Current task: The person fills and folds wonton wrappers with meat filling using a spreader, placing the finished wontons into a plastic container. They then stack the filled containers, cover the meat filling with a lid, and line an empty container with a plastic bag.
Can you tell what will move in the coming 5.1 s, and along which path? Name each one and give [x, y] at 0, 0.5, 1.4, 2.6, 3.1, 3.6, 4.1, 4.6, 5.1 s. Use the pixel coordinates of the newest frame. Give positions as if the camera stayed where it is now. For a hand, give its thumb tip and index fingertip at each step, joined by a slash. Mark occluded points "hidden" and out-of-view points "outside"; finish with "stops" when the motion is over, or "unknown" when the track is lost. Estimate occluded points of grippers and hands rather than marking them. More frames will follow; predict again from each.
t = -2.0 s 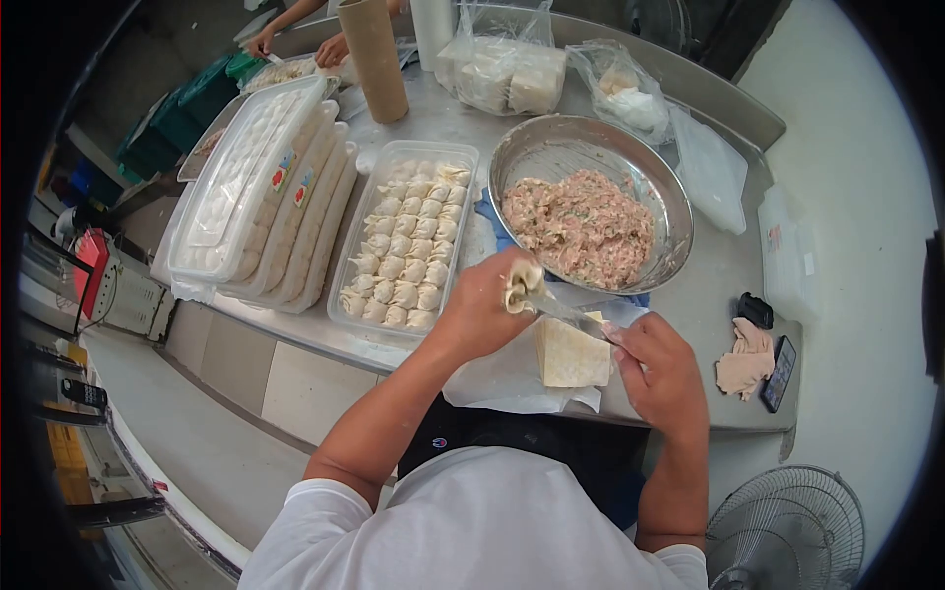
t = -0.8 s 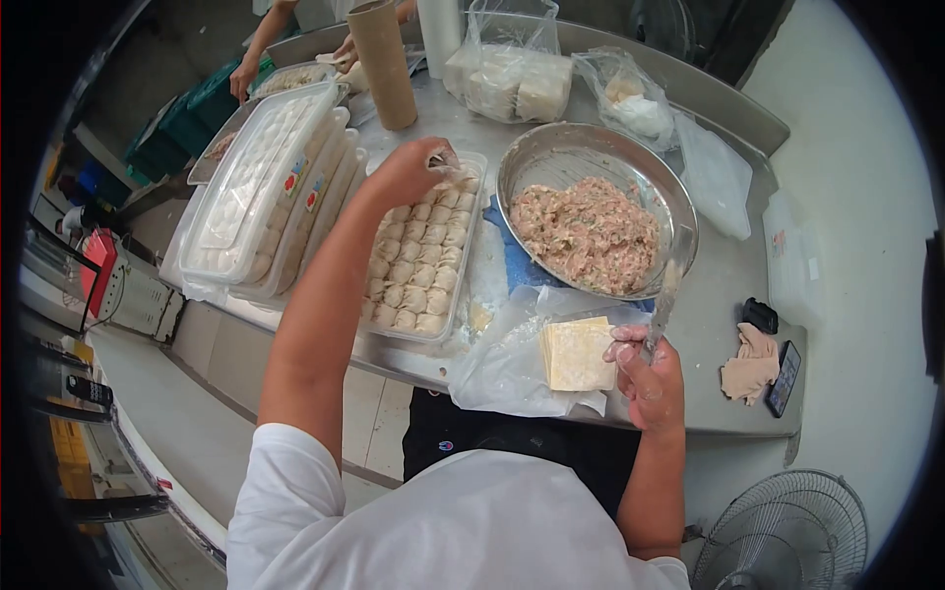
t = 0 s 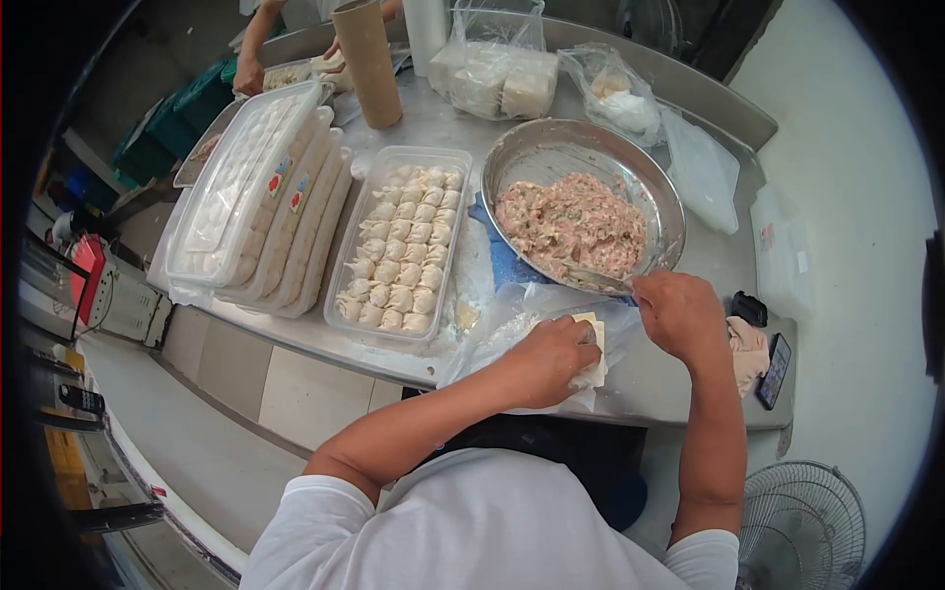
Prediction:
metal spreader: [605, 280] [602, 268] [560, 302] [563, 300] [593, 283] [648, 258] [652, 297] [628, 280] [607, 280]
wonton wrapper with meat filling: [589, 345] [588, 345] [502, 276] [505, 279] [496, 271] [560, 307] [414, 163] [417, 175] [417, 175]
wonton wrapper with meat filling: hidden hidden [565, 355] [565, 355] [565, 355] [565, 355] [565, 355] [565, 355] [590, 345]
left hand: [578, 378]/[596, 353] [579, 382]/[590, 366] [477, 250]/[511, 243] [535, 303]/[529, 262] [526, 278]/[525, 267] [558, 322]/[573, 292] [411, 175]/[423, 154] [502, 224]/[523, 197] [588, 374]/[593, 359]
right hand: [644, 293]/[643, 289] [633, 281]/[635, 270] [618, 329]/[606, 314] [629, 334]/[621, 312] [609, 337]/[611, 327] [579, 306]/[572, 286] [616, 346]/[614, 330] [683, 319]/[673, 299] [649, 288]/[649, 290]

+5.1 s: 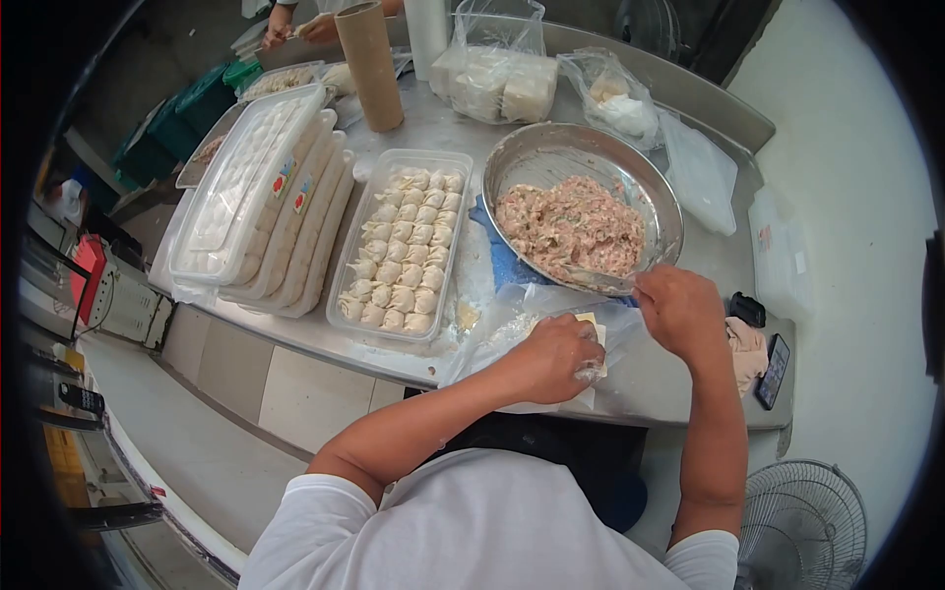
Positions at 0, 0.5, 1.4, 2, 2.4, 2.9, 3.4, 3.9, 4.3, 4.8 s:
metal spreader: [605, 280] [597, 269] [590, 280] [570, 290] [556, 302] [559, 306] [612, 292] [629, 259] [656, 296] [665, 301]
wonton wrapper with meat filling: [589, 342] [483, 288] [482, 277] [483, 264] [472, 264] [486, 274] [490, 275] [525, 314] [393, 168] hidden
left hand: [587, 373]/[593, 358] [457, 268]/[482, 259] [456, 257]/[481, 248] [445, 243]/[480, 227] [440, 245]/[474, 229] [533, 282]/[519, 244] [542, 275]/[542, 276] [530, 326]/[556, 299] [388, 178]/[399, 154] [400, 183]/[435, 153]
right hand: [647, 287]/[647, 289] [634, 284]/[628, 267] [640, 297]/[636, 293] [622, 337]/[618, 313] [613, 347]/[605, 324] [622, 347]/[611, 324] [579, 343]/[581, 332] [560, 319]/[562, 298] [612, 344]/[612, 326] [688, 332]/[681, 314]

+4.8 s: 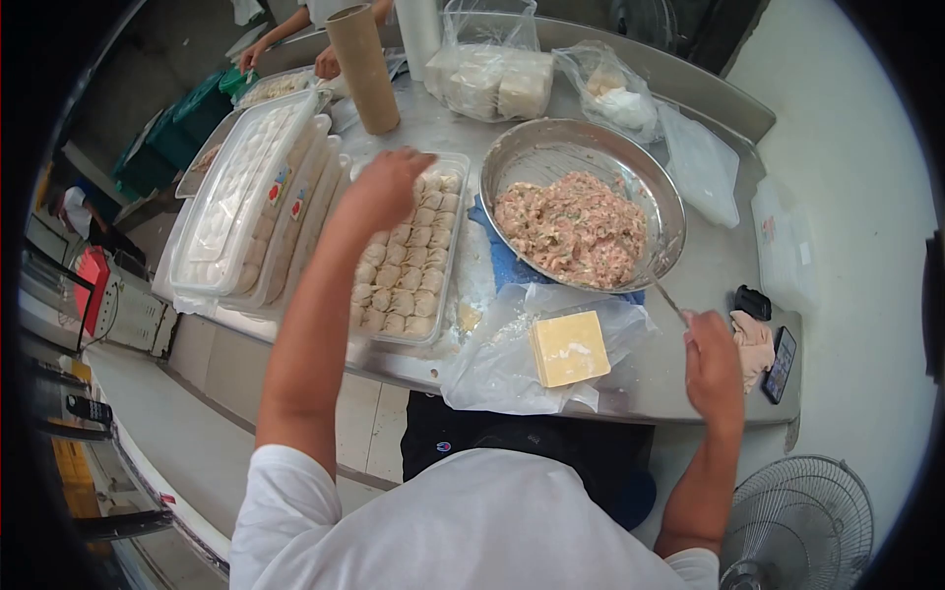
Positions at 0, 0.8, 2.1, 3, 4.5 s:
metal spreader: [667, 298] [612, 285] [554, 303] [578, 243] [562, 284]
wonton wrapper with meat filling: [570, 348] [585, 340] [489, 279] [465, 259] [502, 262]
left hand: [396, 186]/[431, 154] [581, 373]/[590, 355] [463, 251]/[497, 243] [429, 238]/[458, 223] [502, 262]/[505, 236]
right hand: [692, 329]/[684, 310] [651, 295]/[651, 284] [621, 330]/[605, 309] [632, 270]/[621, 255] [633, 325]/[620, 300]

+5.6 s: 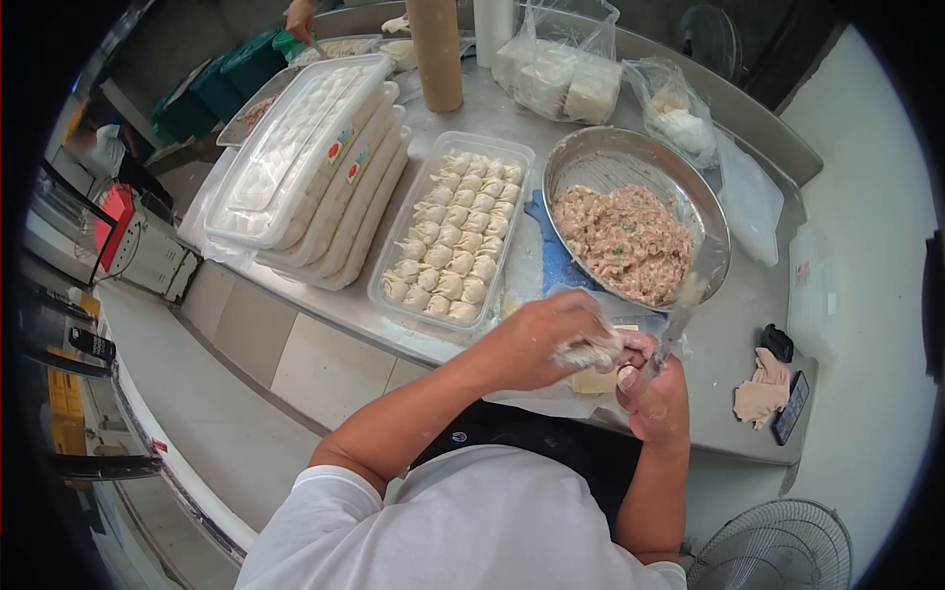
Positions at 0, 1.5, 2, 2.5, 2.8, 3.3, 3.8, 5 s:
metal spreader: [679, 313] [725, 351] stops
wonton wrapper with meat filling: [594, 351] [550, 341] [550, 341] [550, 341] [550, 341] [550, 341] [564, 341] [512, 166]
left hand: [589, 356]/[602, 336] [481, 242]/[491, 228] [507, 171]/[521, 155] [505, 175]/[511, 160] [497, 183]/[510, 170] [502, 189]/[518, 173] [549, 365]/[561, 336] [508, 179]/[517, 173]
right hand: [627, 365]/[617, 333] [678, 372]/[676, 365] stops

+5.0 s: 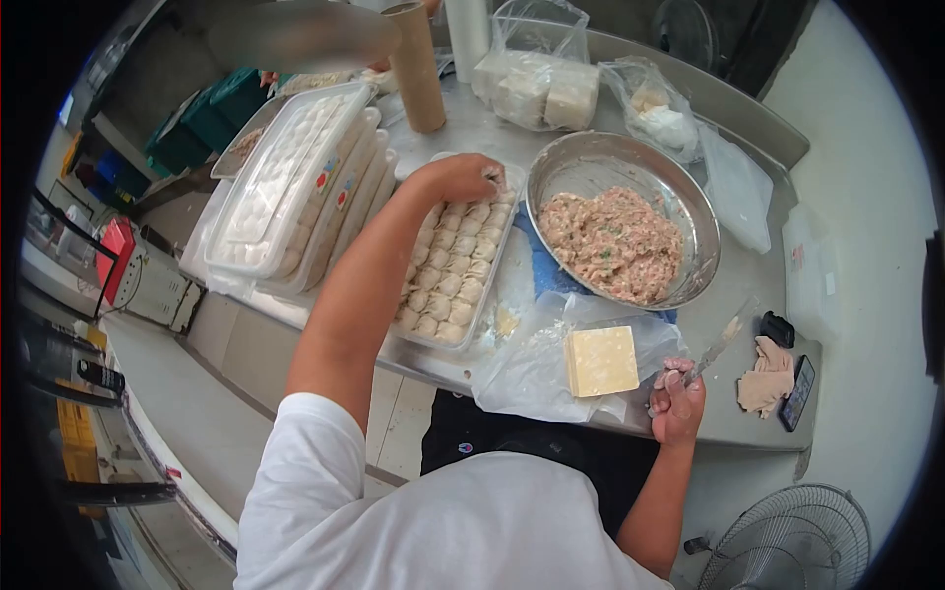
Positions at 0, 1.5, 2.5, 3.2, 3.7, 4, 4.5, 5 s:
metal spreader: [718, 344] [637, 277] [588, 315] [629, 329] [685, 316] [670, 298] [715, 345] [691, 336]
wonton wrapper with meat filling: [604, 360] [566, 315] [546, 294] [558, 298] [615, 337] [587, 295] [496, 170] [502, 179]
left hand: [491, 194]/[500, 187] [525, 294]/[545, 288] [516, 262]/[546, 254] [577, 302]/[569, 285] [616, 338]/[627, 305] [568, 303]/[593, 293] [500, 177]/[500, 167] [496, 184]/[505, 172]
right hand: [673, 368]/[673, 359] [670, 296]/[671, 285] [642, 355]/[634, 333] [669, 370]/[670, 352] [633, 338]/[630, 318] [627, 354]/[621, 330] [666, 373]/[666, 365] [655, 372]/[654, 361]

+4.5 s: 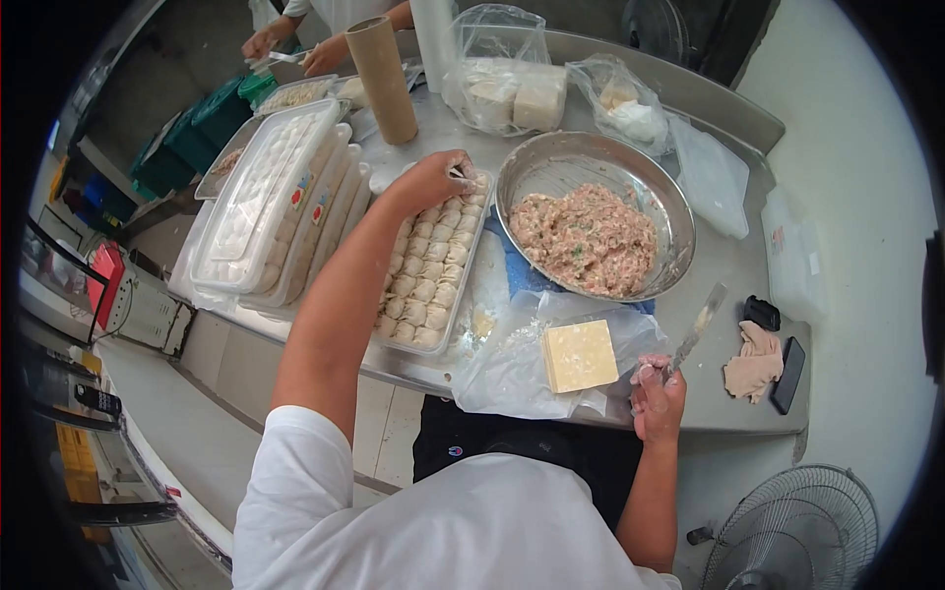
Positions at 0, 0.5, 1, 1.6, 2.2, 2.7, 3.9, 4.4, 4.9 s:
metal spreader: [694, 332] [669, 325] [587, 256] [579, 265] [561, 301] [559, 306] [624, 272] [662, 326] [588, 263]
wonton wrapper with meat filling: [580, 355] [580, 355] [580, 355] [584, 358] [523, 289] [505, 283] [531, 277] [452, 180] [456, 190]
left hand: [469, 183]/[468, 173] [465, 190]/[474, 177] [539, 262]/[549, 232] [583, 352]/[588, 338] [494, 267]/[528, 255] [479, 259]/[512, 242] [526, 299]/[553, 285] [446, 189]/[460, 175] [556, 314]/[571, 286]
right hand: [646, 364]/[647, 356] [635, 364]/[634, 353] [645, 284]/[632, 273] [621, 272]/[615, 269] [623, 328]/[612, 310] [619, 333]/[612, 313] [581, 331]/[579, 316] [630, 366]/[628, 356] [651, 285]/[640, 272]

